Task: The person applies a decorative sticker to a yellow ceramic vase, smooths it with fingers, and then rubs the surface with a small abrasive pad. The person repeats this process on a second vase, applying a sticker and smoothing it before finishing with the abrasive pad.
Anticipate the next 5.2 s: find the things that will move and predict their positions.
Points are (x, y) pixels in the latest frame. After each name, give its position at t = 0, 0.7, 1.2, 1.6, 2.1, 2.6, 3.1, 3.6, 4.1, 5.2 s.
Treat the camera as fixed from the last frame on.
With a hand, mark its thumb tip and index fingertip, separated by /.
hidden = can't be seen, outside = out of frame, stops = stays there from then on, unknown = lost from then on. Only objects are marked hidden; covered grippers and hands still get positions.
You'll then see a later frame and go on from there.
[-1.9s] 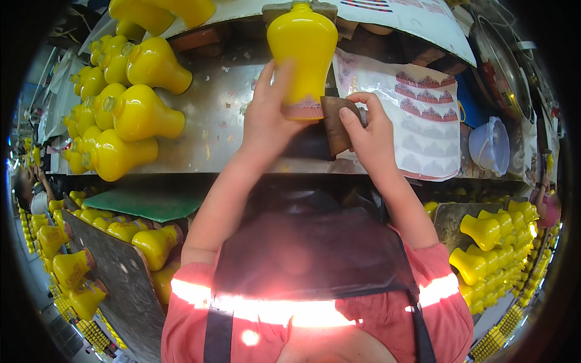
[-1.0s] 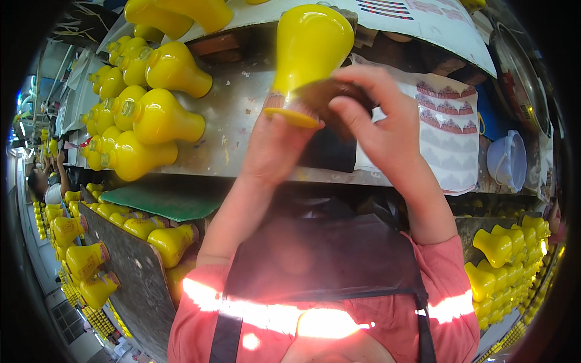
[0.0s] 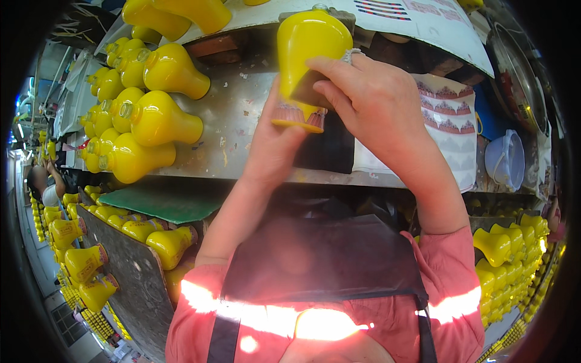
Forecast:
yellow ceramic vase: (307, 58) (304, 62) (312, 70) (325, 74) (325, 74) (324, 73) (323, 74) (323, 72) (320, 78) (318, 79)
brown scraper pad: (310, 89) (322, 92) (346, 127) (345, 134) (357, 138) (359, 118) (361, 99) (339, 107) (440, 82) (434, 58)
left hand: (306, 121)/(298, 74) (256, 112)/(294, 77) (302, 122)/(302, 80) (324, 129)/(300, 80) (320, 126)/(302, 84) (298, 106)/(293, 70) (322, 77)/(301, 47) (315, 78)/(288, 48) (314, 85)/(292, 53) (312, 88)/(291, 58)
right hand: (328, 88)/(324, 70) (330, 94)/(336, 69) (344, 134)/(355, 126) (349, 152)/(348, 143) (351, 143)/(353, 136) (316, 162)/(297, 148) (359, 103)/(367, 85) (349, 104)/(354, 83) (434, 42)/(430, 41) (426, 26)/(427, 26)

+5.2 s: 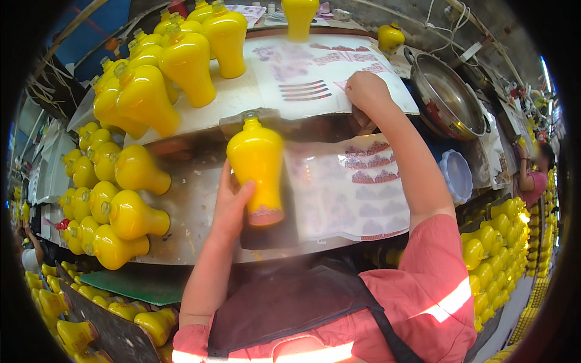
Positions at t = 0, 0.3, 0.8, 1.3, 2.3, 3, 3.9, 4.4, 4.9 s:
yellow ceramic vase: (259, 171) (259, 171) (252, 153) (252, 153) (262, 170) stops
brown scraper pad: (361, 118) (365, 108) (389, 184) (356, 228) (314, 173) hidden (299, 196) (308, 218) (298, 212)
clear decal sticker with red lettering: (345, 88) (346, 88) (315, 170) (288, 209) (263, 128) (263, 164) stops
left hand: (254, 182)/(235, 154) (252, 182)/(233, 154) (311, 168)/(314, 147) (278, 207)/(279, 200) (256, 167)/(232, 142) (257, 158)/(236, 130) (263, 175)/(237, 134) (245, 184)/(228, 153) (259, 180)/(227, 142)
right hand: (350, 91)/(351, 89) (352, 86)/(353, 85) (334, 160)/(335, 165) (315, 193)/(302, 181) (282, 133)/(273, 134) (290, 205)/(270, 202) (274, 161)/(267, 129) (281, 180)/(294, 139) (275, 175)/(287, 133)

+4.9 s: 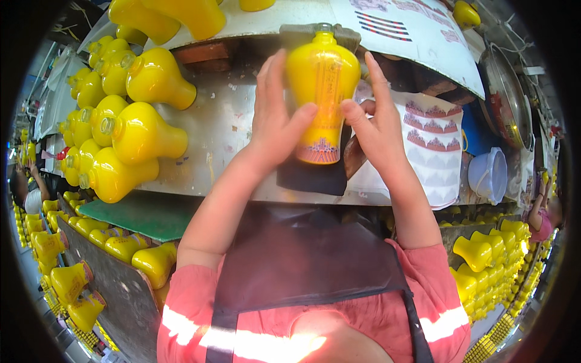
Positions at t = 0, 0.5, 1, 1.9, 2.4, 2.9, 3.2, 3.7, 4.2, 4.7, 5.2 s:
brown scraper pad: (354, 156) (353, 138) (358, 169) (351, 168) (357, 99) (342, 146) (352, 159) (346, 162) (349, 162) (354, 164) (358, 164)
left hand: (318, 106)/(284, 53) (327, 96)/(306, 46) (308, 115)/(283, 71) (314, 120)/(285, 69) (325, 124)/(285, 68) (297, 110)/(280, 72) (305, 114)/(280, 73) (313, 116)/(281, 72) (306, 113)/(281, 71) (299, 107)/(282, 69) (328, 117)/(294, 55)
right hand: (338, 105)/(359, 62) (335, 90)/(332, 49) (340, 123)/(362, 73) (335, 122)/(362, 74) (365, 86)/(360, 79) (346, 154)/(339, 142) (338, 108)/(342, 89) (329, 114)/(339, 83) (329, 117)/(338, 84) (333, 117)/(334, 87) (335, 116)/(336, 86)

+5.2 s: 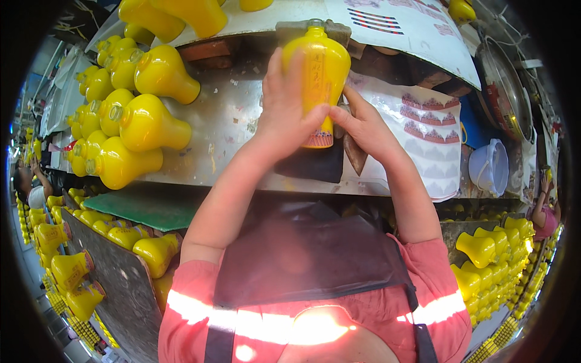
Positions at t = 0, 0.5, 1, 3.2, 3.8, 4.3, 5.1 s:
brown scraper pad: (355, 153) (364, 118) (332, 114) (353, 122) (361, 121) (365, 121) (375, 104)
clear decal sticker with red lettering: (318, 76) (317, 80) (316, 80) (318, 82) (320, 89) (321, 78) (324, 81)
left hand: (324, 108)/(290, 49) (325, 111)/(275, 57) (303, 102)/(276, 64) (311, 42)/(309, 37) (311, 50)/(306, 40) (307, 49)/(307, 42) (307, 55)/(305, 39)
right hand: (330, 106)/(332, 79) (355, 87)/(348, 75) (346, 120)/(344, 116) (329, 77)/(327, 40) (327, 78)/(324, 40) (329, 79)/(327, 38) (334, 50)/(333, 46)

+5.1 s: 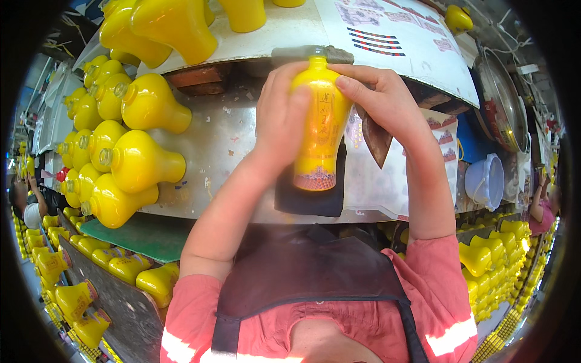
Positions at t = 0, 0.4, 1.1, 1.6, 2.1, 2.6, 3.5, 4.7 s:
brown scraper pad: (376, 138) (379, 143) (374, 128) (347, 72) (346, 74) (320, 62) hidden (347, 100)
left hand: (306, 88)/(303, 67) (311, 83)/(307, 67) (319, 76)/(309, 66) (312, 84)/(307, 68) (312, 94)/(300, 63) (318, 100)/(291, 59) (306, 62)/(311, 53) (295, 78)/(299, 65)
right hand: (335, 83)/(333, 73) (338, 91)/(334, 75) (361, 75)/(353, 72) (350, 68)/(360, 48) (347, 71)/(359, 54) (321, 55)/(319, 41) (303, 193)/(302, 188) (352, 98)/(360, 77)

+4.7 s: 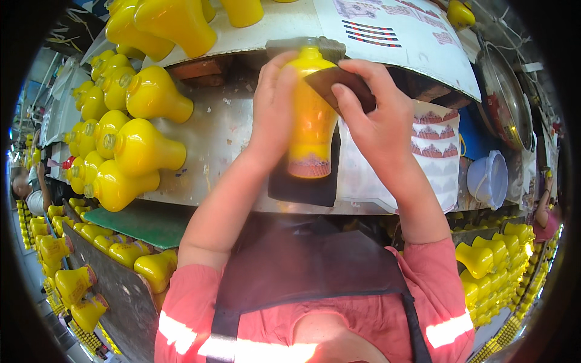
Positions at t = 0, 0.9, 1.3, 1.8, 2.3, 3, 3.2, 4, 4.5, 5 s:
brown scraper pad: (339, 88) (336, 53) (326, 42) (330, 83) (332, 128) (337, 123) (341, 77) (314, 52) (326, 113) (323, 128)
clear decal sticker with red lettering: (315, 107) (323, 106) (319, 105) (316, 95) (310, 106) (304, 100) (304, 102) (309, 101) (308, 101) (320, 99)
left hand: (288, 68)/(294, 56) (312, 81)/(293, 58) (308, 59)/(302, 51) (291, 52)/(301, 49) (304, 65)/(299, 54) (288, 55)/(298, 55) (288, 66)/(291, 56) (328, 128)/(271, 68) (300, 119)/(282, 88) (284, 123)/(278, 94)
right hand: (344, 86)/(351, 66) (335, 41)/(333, 26) (326, 36)/(327, 24) (308, 154)/(296, 144) (349, 134)/(345, 127) (337, 122)/(341, 105) (347, 75)/(348, 57) (315, 42)/(315, 34) (342, 125)/(341, 120) (334, 142)/(332, 137)

